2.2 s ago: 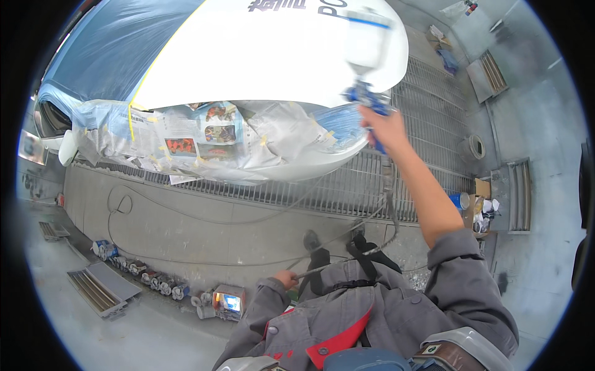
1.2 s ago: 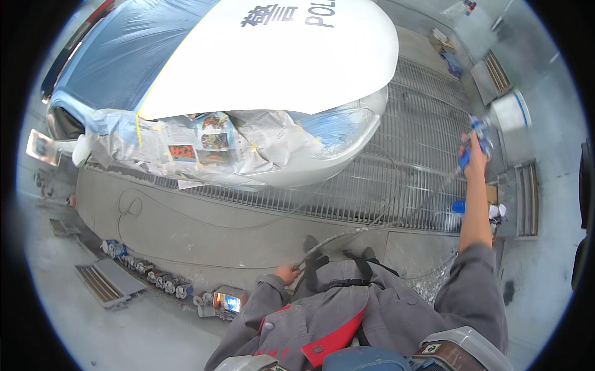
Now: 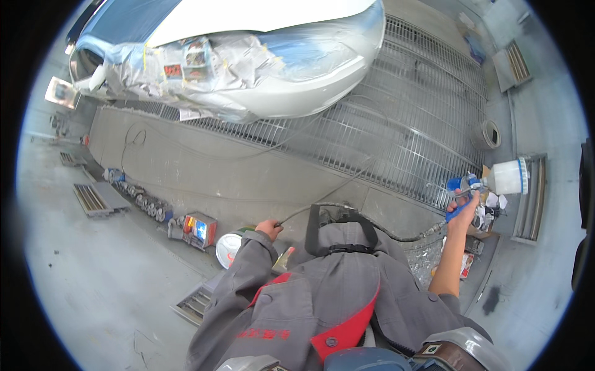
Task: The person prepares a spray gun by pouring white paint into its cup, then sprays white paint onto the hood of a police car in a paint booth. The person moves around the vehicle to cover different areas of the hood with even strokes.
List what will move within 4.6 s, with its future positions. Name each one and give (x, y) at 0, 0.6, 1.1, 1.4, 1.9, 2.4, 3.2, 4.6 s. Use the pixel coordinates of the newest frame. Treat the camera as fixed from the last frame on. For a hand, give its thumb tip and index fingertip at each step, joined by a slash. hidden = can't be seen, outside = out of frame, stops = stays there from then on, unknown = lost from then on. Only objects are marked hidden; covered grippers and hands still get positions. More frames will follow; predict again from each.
blue spray gun with white cup: (483, 182) (482, 173) (504, 182) (504, 178) (515, 128) (499, 64) (437, 60) (415, 105)
long air hose: (339, 206) (347, 222) (389, 222) (398, 219) (415, 188) (427, 148) (423, 119) (395, 155)
left hand: (282, 226)/(278, 224) (307, 250)/(303, 246) (358, 256)/(351, 256) (366, 263)/(359, 263) (378, 234)/(373, 234) (404, 188)/(398, 190) (428, 161)/(426, 166) (431, 111)/(427, 110)
right hand: (478, 190)/(467, 188) (468, 185)/(466, 187) (493, 191)/(488, 196) (493, 189)/(490, 192) (507, 140)/(504, 137) (497, 77)/(494, 75) (441, 72)/(436, 70) (423, 114)/(422, 114)

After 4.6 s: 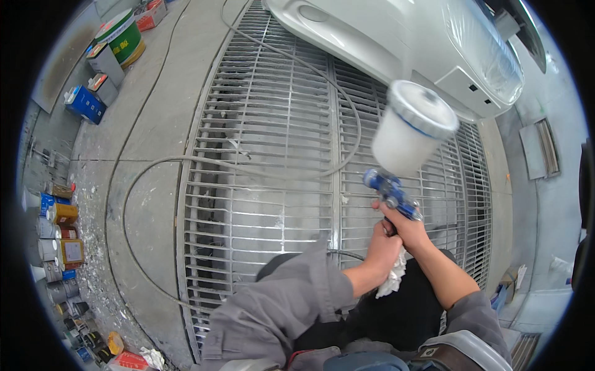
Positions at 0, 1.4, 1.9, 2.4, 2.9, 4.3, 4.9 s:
blue spray gun with white cup: (392, 173) (396, 172) (445, 181) (462, 196) (453, 209) (498, 195) (509, 187)
long air hose: (232, 167) (296, 184) (416, 194) (458, 254) (425, 260) (496, 229) (511, 212)
crumpled white rag: (393, 275) (398, 267) (442, 249) (462, 245) (466, 253) (496, 225) hidden
left hand: (398, 239)/(394, 229) (405, 232)/(406, 222) (447, 225)/(444, 222) (462, 226)/(459, 224) (462, 227)/(465, 231) (494, 205)/(493, 204) (504, 198)/(500, 196)
right hand: (379, 208)/(376, 211) (392, 210)/(388, 209) (450, 209)/(442, 202) (467, 215)/(459, 203) (463, 226)/(457, 216) (497, 206)/(494, 201) (504, 199)/(502, 194)

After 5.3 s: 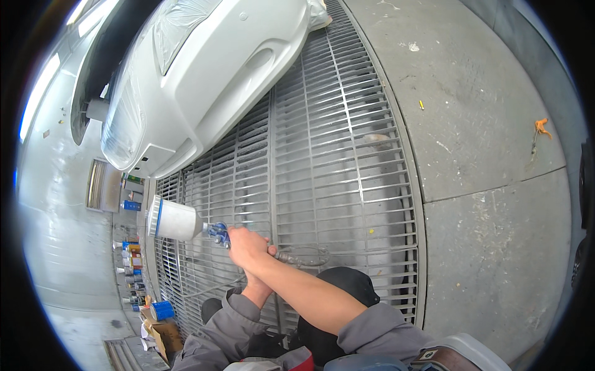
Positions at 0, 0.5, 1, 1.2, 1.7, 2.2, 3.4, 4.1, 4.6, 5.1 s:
blue spray gun with white cup: (202, 228) (205, 224) (224, 215) (222, 205) (239, 225) hidden outside outside outside outside
long air hose: (302, 258) (311, 255) (245, 271) (254, 264) (234, 270) (202, 264) (451, 99) (428, 130) (429, 101) (431, 98)
crumpled white rag: hidden hidden (291, 292) (281, 293) (252, 295) (213, 294) hidden hidden hidden hidden
left hand: (245, 244)/(263, 240) (253, 237)/(271, 237) (309, 273)/(314, 257) (317, 297)/(319, 285) (291, 326)/(299, 309) (276, 296)/(271, 279) (435, 97)/(421, 93) (493, 161)/(490, 179) (471, 123)/(467, 136) (469, 117)/(467, 130)
right hand: (236, 244)/(234, 238) (241, 242)/(237, 233) (249, 236)/(249, 221) (239, 235)/(242, 222) (216, 258)/(221, 246) unknown

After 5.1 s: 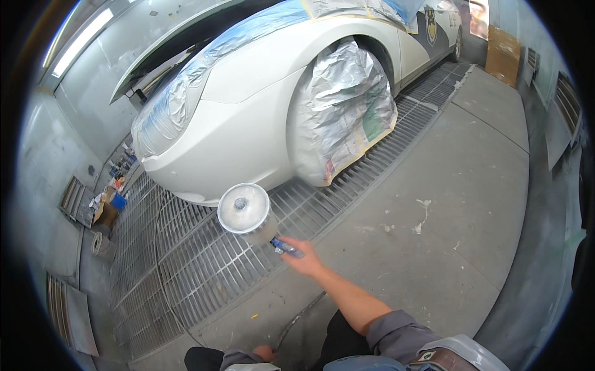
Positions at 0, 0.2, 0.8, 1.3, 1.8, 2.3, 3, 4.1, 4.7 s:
blue spray gun with white cup: (264, 232) (264, 232) (273, 235) (265, 245) (256, 311) outside (66, 312) (55, 178) (69, 161)
long air hose: (297, 317) (298, 317) (306, 313) (308, 312) (173, 329) (196, 272) (62, 316) (49, 239) (59, 214)
left hand: (280, 354)/(273, 354) (281, 354)/(275, 354) (287, 355)/(282, 354) (290, 349)/(286, 346) (205, 353)/(211, 348) outside unknown
right hand: (282, 253)/(280, 238) (280, 253)/(277, 239) (283, 254)/(282, 243) (280, 262)/(276, 249) (289, 334)/(272, 306) outside unknown

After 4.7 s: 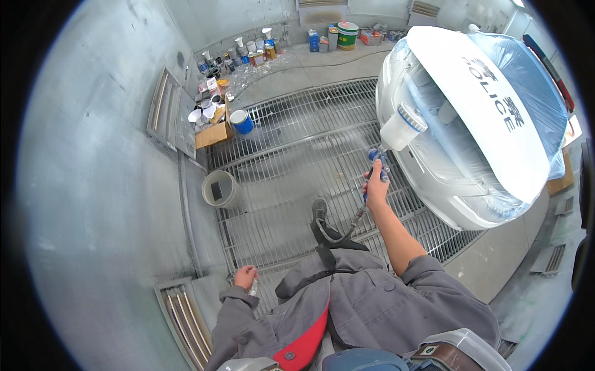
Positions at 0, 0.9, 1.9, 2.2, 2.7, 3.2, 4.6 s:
blue spray gun with white cup: (385, 149) (360, 101) (353, 100) stops
long air hose: (335, 240) (326, 154) (317, 144) (319, 142) stops
crumpled white rag: (253, 288) (227, 204) (219, 181) (220, 183) (220, 184) hidden (225, 181)
left hand: (254, 269)/(254, 268) (233, 188)/(234, 191) (227, 167)/(228, 171) (228, 170)/(228, 173) (228, 171)/(229, 174) (229, 168)/(229, 171) (233, 169)/(234, 173)
right hand: (378, 159)/(370, 172) (351, 108)/(348, 115) (343, 106)/(340, 114) stops

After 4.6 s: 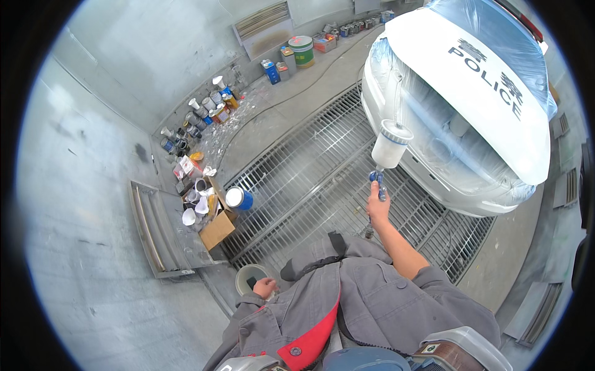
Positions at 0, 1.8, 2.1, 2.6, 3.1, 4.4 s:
blue spray gun with white cup: (380, 168) (314, 85) (277, 74) (238, 69) (220, 99) (221, 109)
long air hose: (365, 234) (301, 150) (282, 119) (244, 100) (236, 116) (240, 122)
crumpled white rag: (272, 295) (237, 226) (223, 181) (213, 157) (213, 171) (210, 159)
left hand: (274, 281)/(274, 281) (231, 215)/(230, 217) (218, 181)/(214, 179) (209, 157)/(206, 158) (211, 172)/(209, 176) (207, 164)/(201, 164)
right hand: (374, 183)/(372, 192) (307, 103)/(309, 106) (275, 89)/(278, 89) (238, 81)/(240, 80) (225, 106)/(224, 106) (228, 114)/(228, 114)

